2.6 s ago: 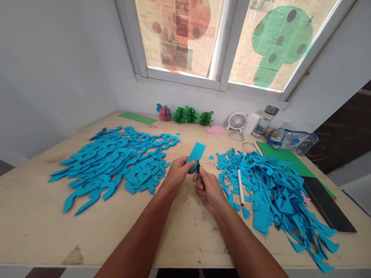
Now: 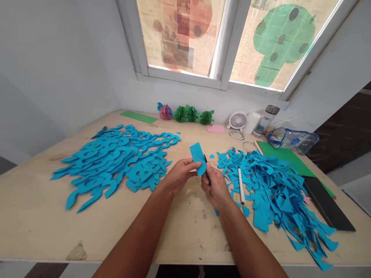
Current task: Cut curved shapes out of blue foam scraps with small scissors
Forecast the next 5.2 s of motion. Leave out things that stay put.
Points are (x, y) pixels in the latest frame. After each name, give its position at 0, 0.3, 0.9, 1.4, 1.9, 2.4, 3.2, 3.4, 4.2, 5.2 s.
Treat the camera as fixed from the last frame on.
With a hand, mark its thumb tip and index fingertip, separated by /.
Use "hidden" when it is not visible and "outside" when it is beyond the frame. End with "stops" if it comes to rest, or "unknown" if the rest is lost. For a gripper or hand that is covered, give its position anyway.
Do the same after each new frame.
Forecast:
small dark scissors: (207, 171) (206, 171) (204, 175) (206, 178) (205, 177) (207, 180) (205, 178) (205, 178) (207, 179) (204, 175)
left hand: (204, 164)/(206, 168) (200, 157)/(198, 162) (201, 159)/(199, 161) (203, 161)/(201, 164) (201, 159)/(198, 161) stops
right hand: (207, 162)/(207, 179) (206, 163)/(207, 179) (202, 165)/(199, 176) (203, 164)/(200, 174) (202, 166)/(198, 175) (202, 166)/(199, 175) (202, 166)/(199, 175) (202, 165)/(199, 175) (202, 168)/(202, 180) (201, 166)/(199, 175)

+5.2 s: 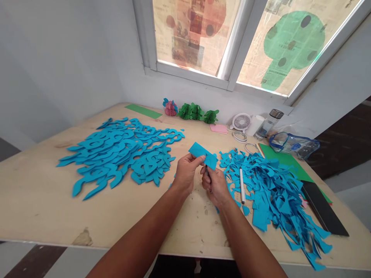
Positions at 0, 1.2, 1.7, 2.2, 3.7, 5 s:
blue foam piece: (203, 155) (205, 156) (205, 157) (203, 157) (201, 162) (201, 163)
right hand: (206, 164)/(203, 172) (206, 164)/(204, 172) (207, 165)/(204, 173) (207, 165)/(204, 174) (207, 163)/(209, 178) (207, 163)/(208, 179)

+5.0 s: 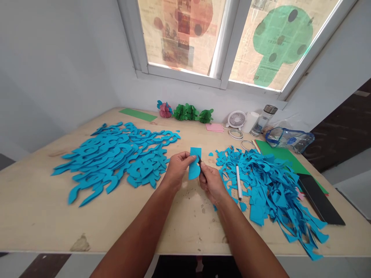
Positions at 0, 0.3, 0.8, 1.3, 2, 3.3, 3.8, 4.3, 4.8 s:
small dark scissors: (201, 168) (201, 168) (201, 168) (202, 169) (201, 169) (202, 168) (203, 168) (204, 161) (212, 160)
blue foam piece: (195, 162) (194, 163) (194, 164) (195, 166) (195, 166) (194, 170) (193, 172) (194, 167) (196, 160)
left hand: (198, 158)/(195, 161) (197, 158)/(193, 161) (199, 159)/(196, 162) (201, 159)/(196, 163) (199, 158)/(196, 162) (202, 162)/(198, 166) (202, 163)/(197, 168) (200, 156)/(197, 162) (198, 157)/(194, 162)
right hand: (201, 162)/(204, 178) (201, 162)/(204, 178) (201, 162)/(202, 175) (202, 162)/(200, 173) (202, 162)/(199, 173) (202, 161)/(199, 174) (201, 162)/(200, 174) (199, 163)/(201, 173) (203, 163)/(205, 167)

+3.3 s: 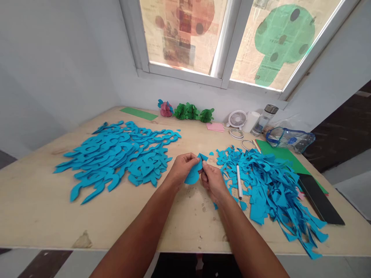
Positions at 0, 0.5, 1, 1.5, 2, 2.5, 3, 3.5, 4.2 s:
small dark scissors: (203, 167) (203, 167) (204, 160) (212, 159) (213, 158) (218, 157) (211, 166) (203, 169) (204, 169)
blue foam piece: (195, 169) (194, 170) (195, 166) (197, 159) (200, 156) (197, 154) (192, 151) stops
left hand: (202, 161)/(198, 165) (203, 162)/(198, 167) (201, 156)/(198, 161) (199, 156)/(195, 161) (202, 158)/(199, 160) (199, 156)/(196, 156) stops
right hand: (203, 160)/(200, 173) (202, 161)/(200, 173) (200, 162)/(202, 172) (204, 162)/(206, 166) (205, 163)/(209, 167) (210, 159)/(212, 164) (212, 157)/(205, 163) (202, 162)/(197, 169) (203, 161)/(198, 169)

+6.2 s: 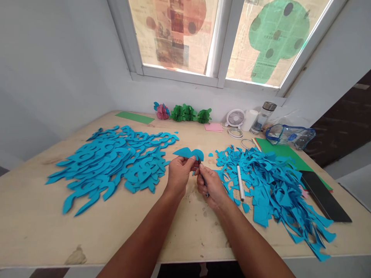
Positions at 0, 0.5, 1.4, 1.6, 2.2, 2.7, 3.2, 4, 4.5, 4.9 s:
blue foam piece: (190, 154) (190, 154) (192, 154) (192, 154) (193, 154) (193, 154) (194, 154) (196, 153) stops

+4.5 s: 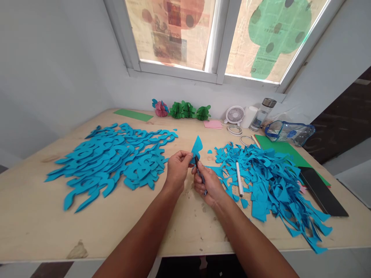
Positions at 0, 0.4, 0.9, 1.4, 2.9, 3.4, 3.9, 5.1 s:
small dark scissors: (199, 170) (200, 170) (199, 170) (198, 170) (198, 169) (199, 169) (200, 168) (211, 159)
blue foam piece: (196, 151) (196, 151) (196, 151) (196, 152) (197, 155) (198, 156) (199, 158) (198, 154)
right hand: (198, 161)/(194, 172) (198, 161)/(195, 172) (198, 161)/(195, 171) (197, 162)/(194, 173) (197, 162)/(195, 174) (198, 162)/(195, 174) (198, 161)/(196, 173) (201, 160)/(203, 165)

